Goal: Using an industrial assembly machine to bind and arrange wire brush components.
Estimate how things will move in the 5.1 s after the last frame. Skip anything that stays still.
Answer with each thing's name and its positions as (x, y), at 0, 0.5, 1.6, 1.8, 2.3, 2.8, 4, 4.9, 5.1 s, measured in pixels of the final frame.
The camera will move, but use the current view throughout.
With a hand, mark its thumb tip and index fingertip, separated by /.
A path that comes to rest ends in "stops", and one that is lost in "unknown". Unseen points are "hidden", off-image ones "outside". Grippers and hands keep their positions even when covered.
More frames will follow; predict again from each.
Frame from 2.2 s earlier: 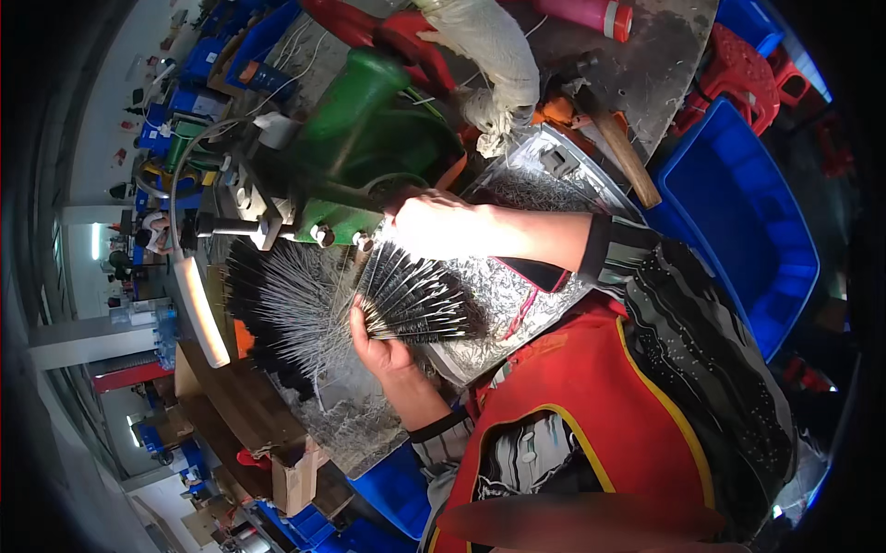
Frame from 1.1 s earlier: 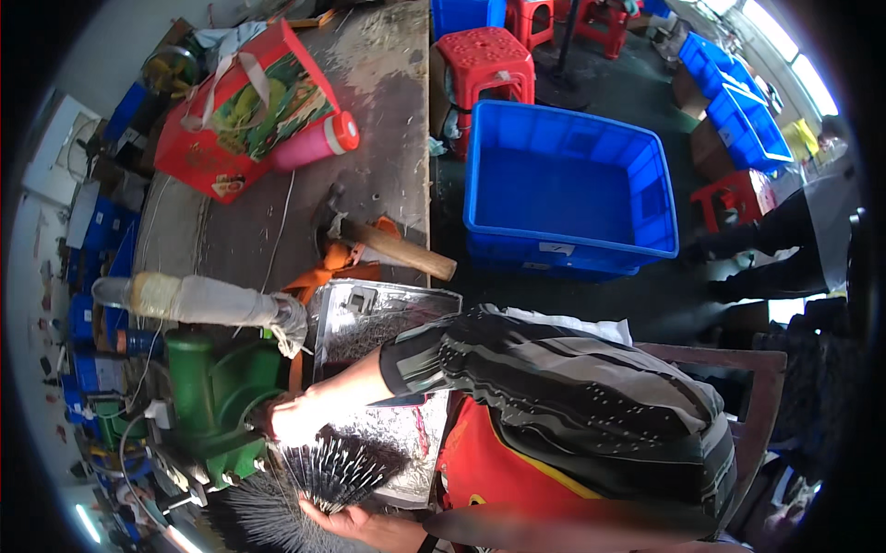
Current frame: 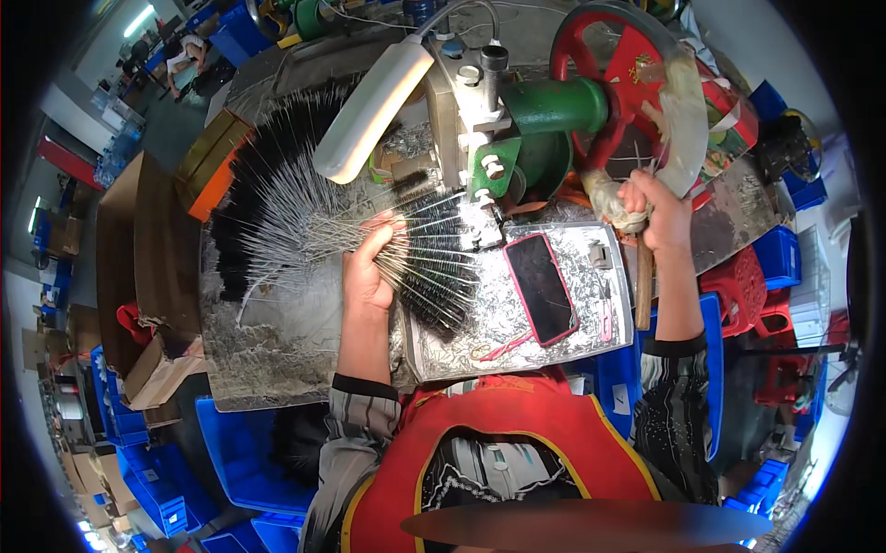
left hand: (389, 230)/(387, 214) (383, 234)/(381, 217) (389, 222)/(386, 211) (390, 220)/(387, 209) (396, 221)/(391, 206) (390, 229)/(384, 210) (387, 223)/(379, 208) (386, 208)/(378, 198) (388, 206)/(379, 198)
right hand: (638, 172)/(642, 190) (643, 165)/(650, 189) (637, 166)/(643, 192) (654, 144)/(668, 170) (630, 177)/(632, 199) (643, 165)/(650, 187) (641, 166)/(644, 188) (649, 160)/(656, 184) (652, 146)/(665, 173)

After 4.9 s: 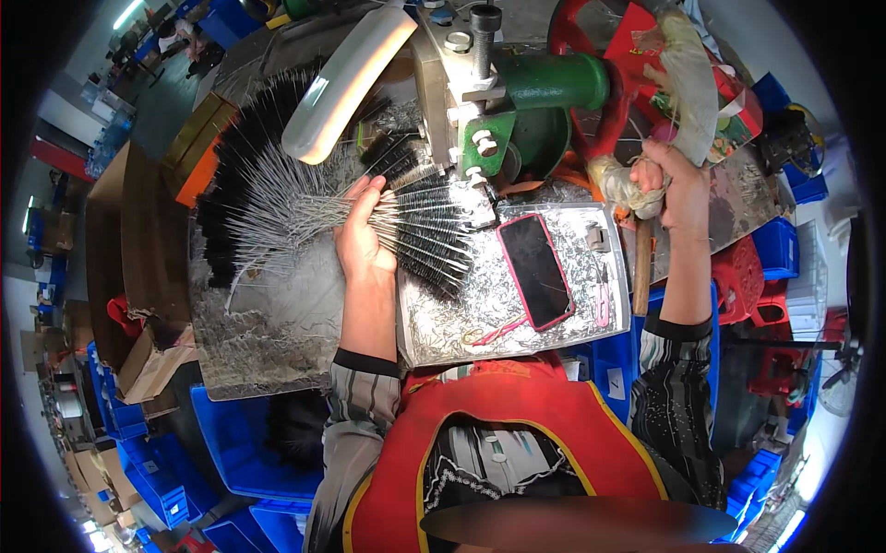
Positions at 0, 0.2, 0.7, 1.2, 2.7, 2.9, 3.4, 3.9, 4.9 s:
left hand: (376, 188)/(367, 178) (377, 186)/(368, 178) (365, 197)/(358, 183) (368, 192)/(358, 181) (369, 204)/(376, 196) (368, 202)/(378, 195) (369, 198)/(374, 191) (373, 193)/(377, 184) (370, 189)/(367, 180)
right hand: (652, 141)/(660, 167) (657, 127)/(670, 156) (644, 144)/(649, 168) (647, 148)/(647, 167) (623, 161)/(620, 177) (638, 150)/(633, 165) (647, 147)/(646, 160) (625, 158)/(620, 168) (655, 136)/(658, 150)

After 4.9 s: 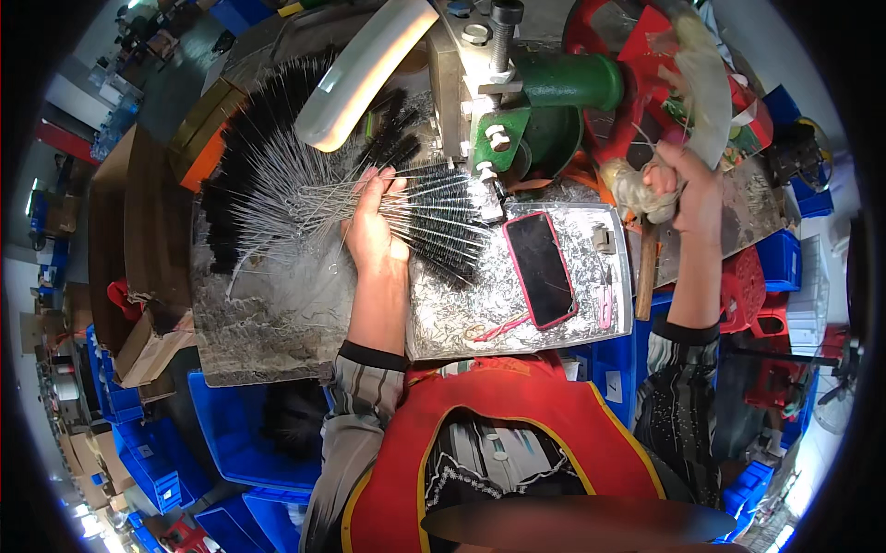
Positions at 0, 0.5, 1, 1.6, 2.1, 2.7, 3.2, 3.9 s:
left hand: (377, 179)/(375, 170) (376, 179)/(369, 170) (368, 185)/(362, 177) (389, 192)/(394, 188) (387, 196)/(388, 178) stops
right hand: (668, 141)/(670, 156) (649, 155)/(645, 153) (668, 137)/(681, 164) (632, 163)/(628, 180) (645, 158)/(644, 165) (667, 142)/(674, 164) (652, 160)/(648, 160) (646, 159)/(643, 158)

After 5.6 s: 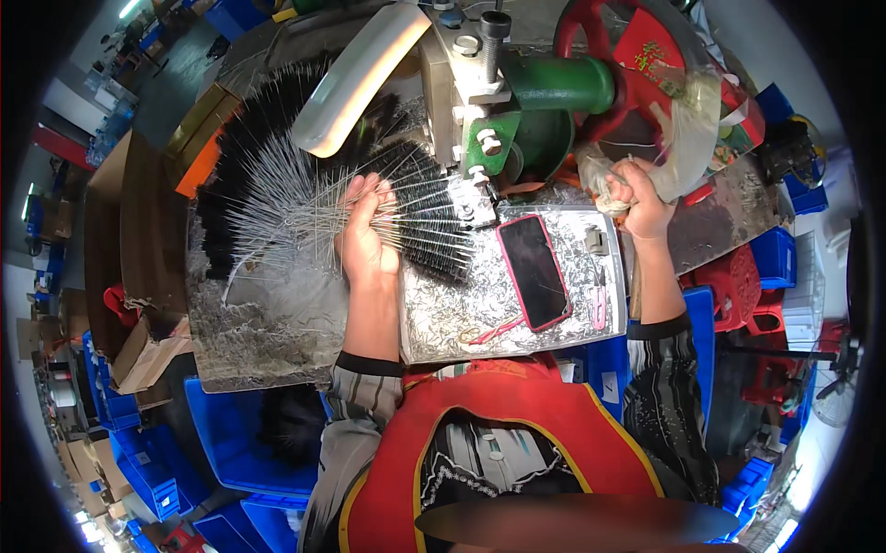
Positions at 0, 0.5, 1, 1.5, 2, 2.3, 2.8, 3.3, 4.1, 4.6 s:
left hand: (375, 196)/(362, 177) (374, 188)/(354, 179) (374, 193)/(357, 182) (375, 191)/(360, 181) (374, 190)/(370, 182) (391, 203)/(386, 191) (375, 210)/(372, 196) (370, 210)/(367, 195) (377, 209)/(371, 191) (381, 204)/(375, 188)
right hand: (635, 167)/(637, 163) (649, 150)/(647, 153) (655, 147)/(651, 151) (663, 133)/(660, 158) (629, 164)/(629, 162) (648, 149)/(644, 154) (647, 151)/(643, 155) (642, 153)/(642, 155) (651, 146)/(645, 153) (640, 154)/(638, 153)

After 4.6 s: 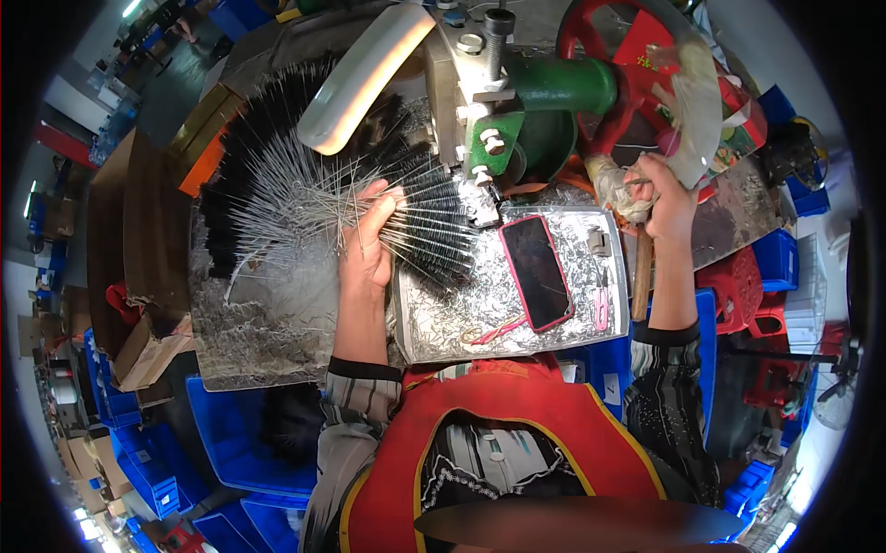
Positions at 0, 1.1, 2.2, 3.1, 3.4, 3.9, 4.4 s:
right hand: (646, 157)/(643, 157) (634, 167)/(633, 164) (656, 148)/(650, 163) (631, 170)/(626, 168) (649, 156)/(646, 158) (661, 146)/(658, 160) (664, 144)/(661, 166)

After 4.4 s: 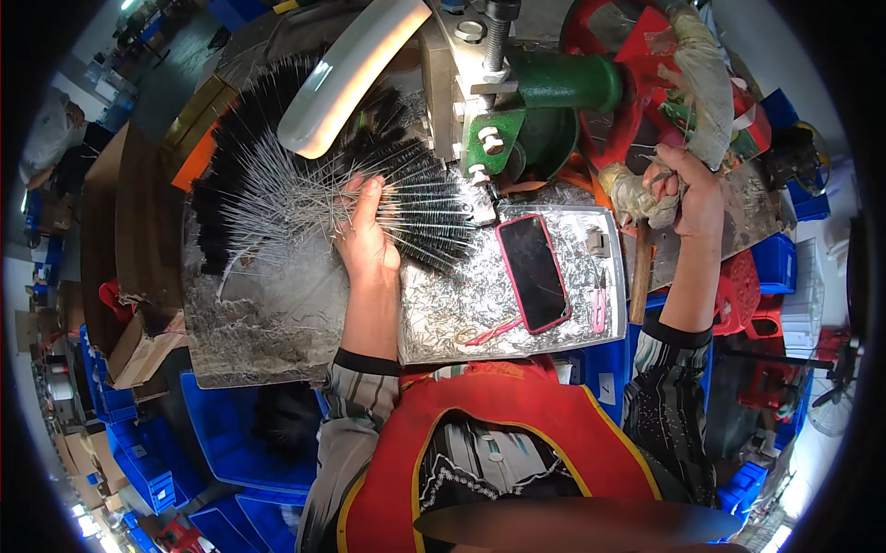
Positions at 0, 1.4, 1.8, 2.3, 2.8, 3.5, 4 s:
right hand: (669, 145)/(665, 167) (659, 151)/(652, 156) (660, 151)/(653, 157) (646, 158)/(643, 157) (662, 150)/(658, 165) (656, 156)/(650, 157) (658, 155)/(652, 164)

